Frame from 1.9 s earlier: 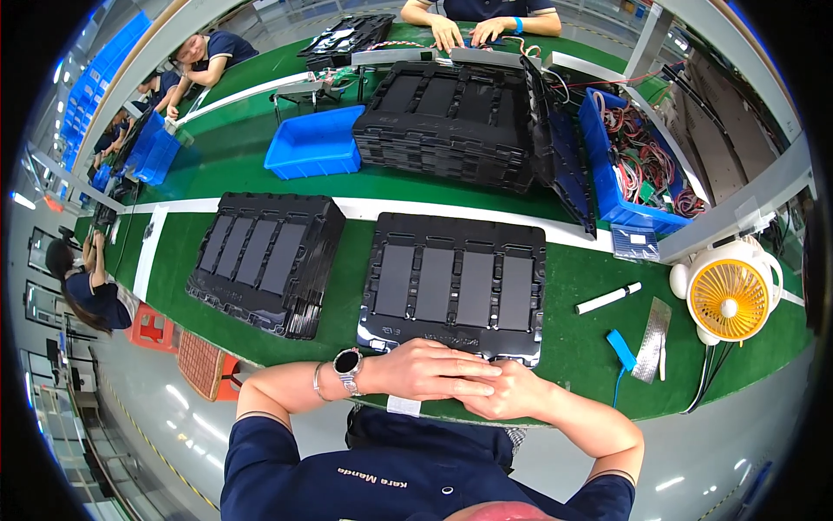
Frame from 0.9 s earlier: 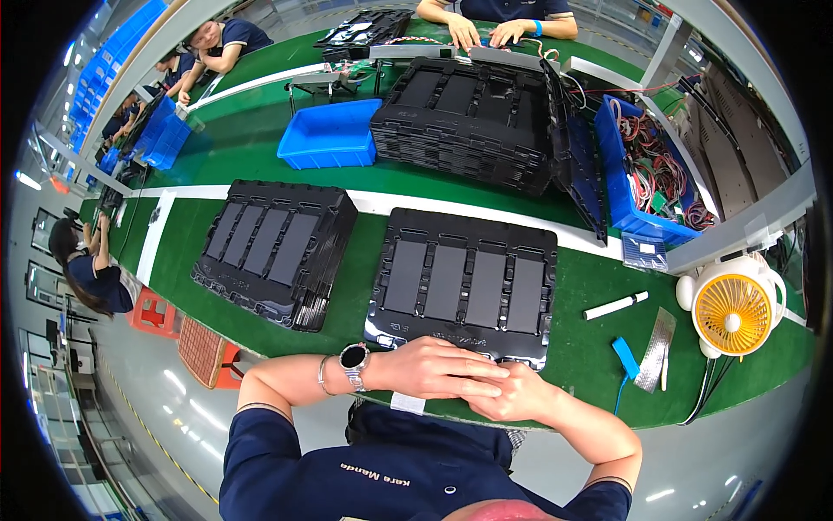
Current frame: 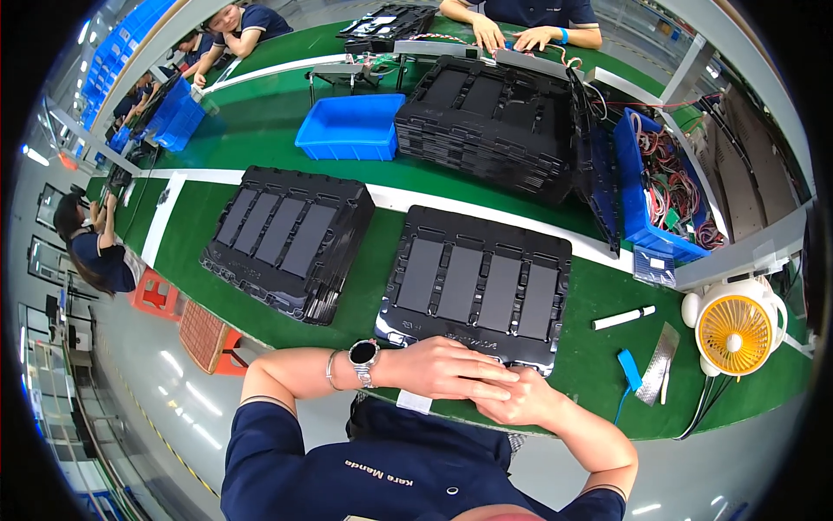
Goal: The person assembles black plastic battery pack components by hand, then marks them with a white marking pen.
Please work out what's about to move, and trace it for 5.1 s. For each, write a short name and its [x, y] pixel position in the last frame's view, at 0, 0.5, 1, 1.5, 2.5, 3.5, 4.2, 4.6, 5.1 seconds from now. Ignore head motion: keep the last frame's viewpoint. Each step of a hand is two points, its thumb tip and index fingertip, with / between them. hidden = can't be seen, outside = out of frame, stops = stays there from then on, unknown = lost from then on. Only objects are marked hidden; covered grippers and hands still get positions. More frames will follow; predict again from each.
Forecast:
stack of black plastic battery trays: [286, 241] [286, 241] [286, 241] [278, 231] [258, 207] stops
left hand: [477, 390]/[505, 395] [468, 392]/[504, 371] [369, 279]/[366, 242] [341, 252]/[336, 225] [317, 217]/[311, 193] [325, 238]/[335, 227] [330, 241]/[339, 232] [332, 242]/[343, 233] [343, 247]/[355, 241]
right hand: [479, 396]/[475, 393] [491, 382]/[486, 377] [538, 298]/[561, 243] [582, 484]/[571, 445] outside [263, 458]/[257, 444] [257, 462]/[265, 448] [249, 472]/[244, 464] outside

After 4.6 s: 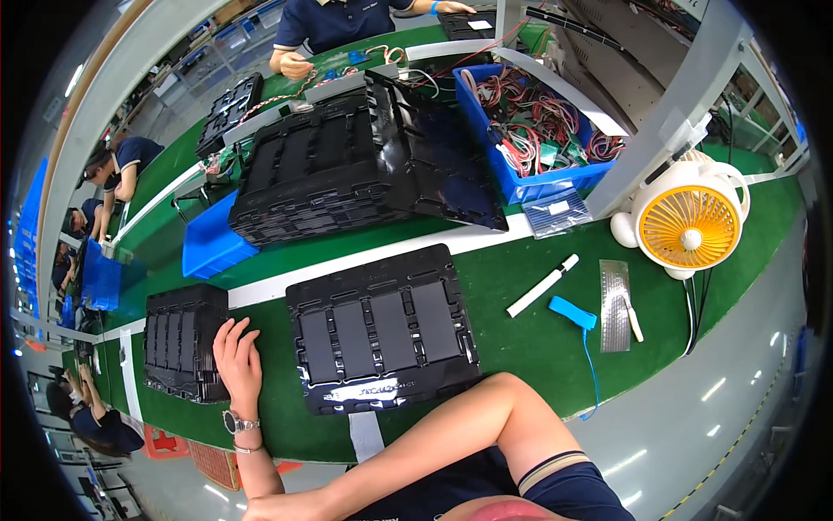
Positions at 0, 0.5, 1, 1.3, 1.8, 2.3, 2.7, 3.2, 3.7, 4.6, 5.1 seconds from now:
left hand: [250, 344]/[254, 334] [259, 346]/[265, 336] [257, 344]/[263, 334] [261, 343]/[267, 334] [264, 343]/[269, 335] [271, 344]/[277, 336] [331, 354]/[326, 313] [336, 377]/[319, 315] [325, 354]/[291, 298] [347, 360]/[335, 332] [344, 378]/[328, 338]
right hand: outside outside outside outside outside [361, 440]/[348, 420] [407, 342]/[403, 297] [412, 339]/[402, 297] [408, 339]/[402, 297] [353, 357]/[356, 356] [350, 374]/[357, 373]

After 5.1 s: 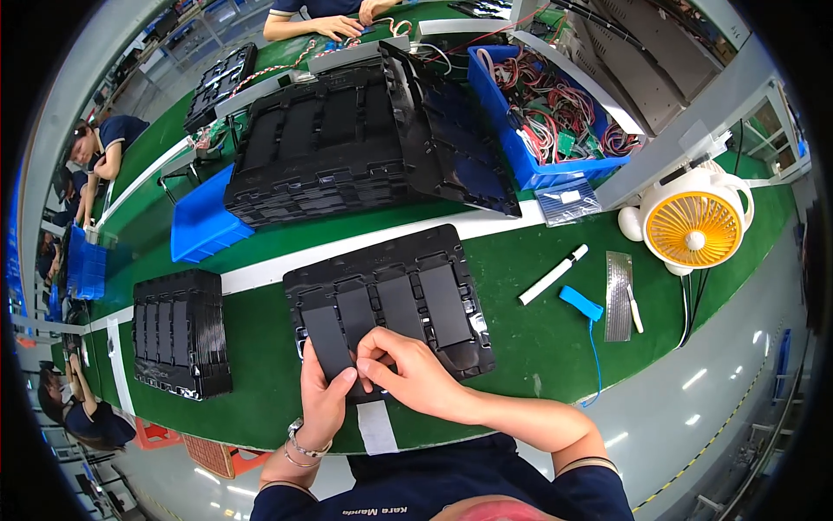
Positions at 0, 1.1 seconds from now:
right hand: [360, 364]/[366, 362] [372, 343]/[369, 351]

